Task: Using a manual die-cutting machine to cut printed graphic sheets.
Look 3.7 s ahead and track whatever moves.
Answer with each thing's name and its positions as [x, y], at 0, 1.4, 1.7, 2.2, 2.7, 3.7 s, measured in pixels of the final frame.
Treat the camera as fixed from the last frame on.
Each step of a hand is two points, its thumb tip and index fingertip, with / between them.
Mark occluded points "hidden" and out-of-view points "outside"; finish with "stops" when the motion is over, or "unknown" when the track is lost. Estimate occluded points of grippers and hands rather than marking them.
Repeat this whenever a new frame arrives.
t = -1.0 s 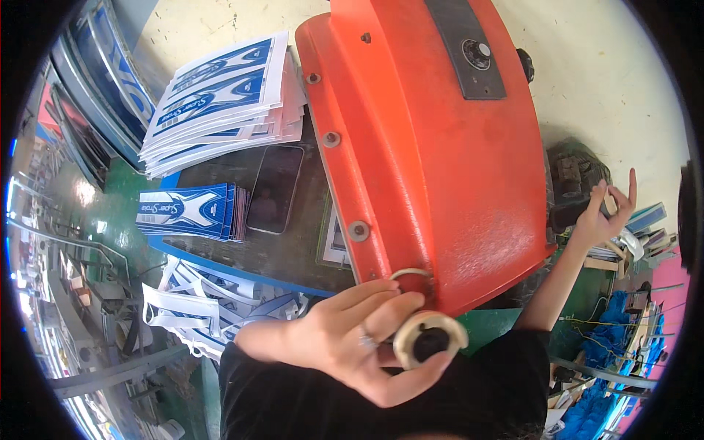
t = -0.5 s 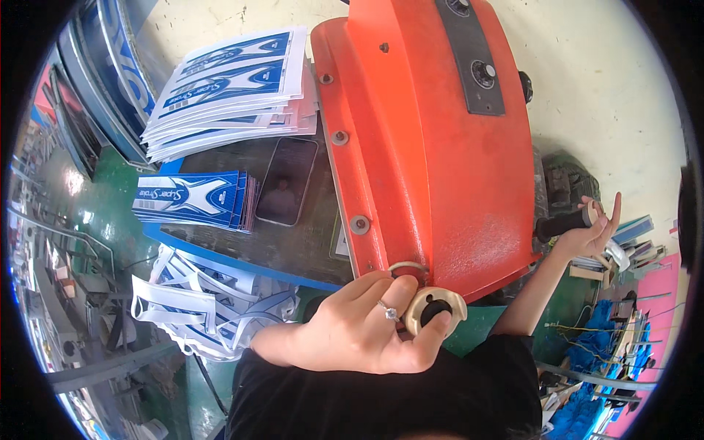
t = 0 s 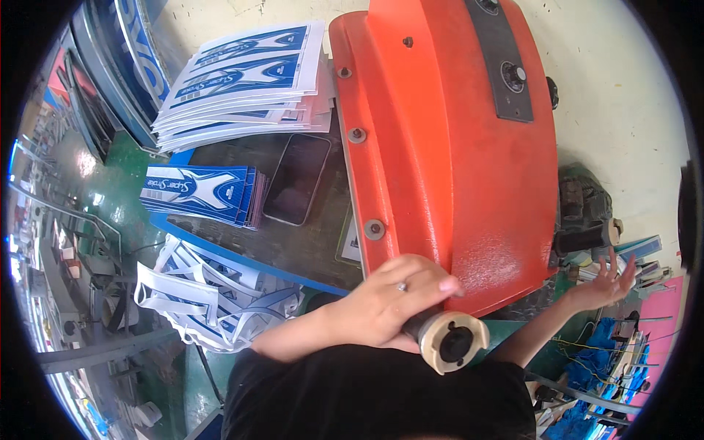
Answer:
red swing-arm press head: [445, 159] [473, 91] stops
green-edged rectangular cutting die: [351, 238] [351, 238] [351, 238] [351, 238] [409, 233] [420, 216]
left hand: [429, 359]/[461, 281] [374, 264]/[376, 220] [371, 264]/[373, 215] [381, 264]/[375, 204] [372, 274]/[357, 207] [338, 238]/[336, 214]
right hand: [617, 273]/[629, 260] [599, 268]/[605, 246] [559, 291]/[574, 262] [501, 246]/[521, 210] [435, 284]/[463, 253] [472, 258]/[487, 237]

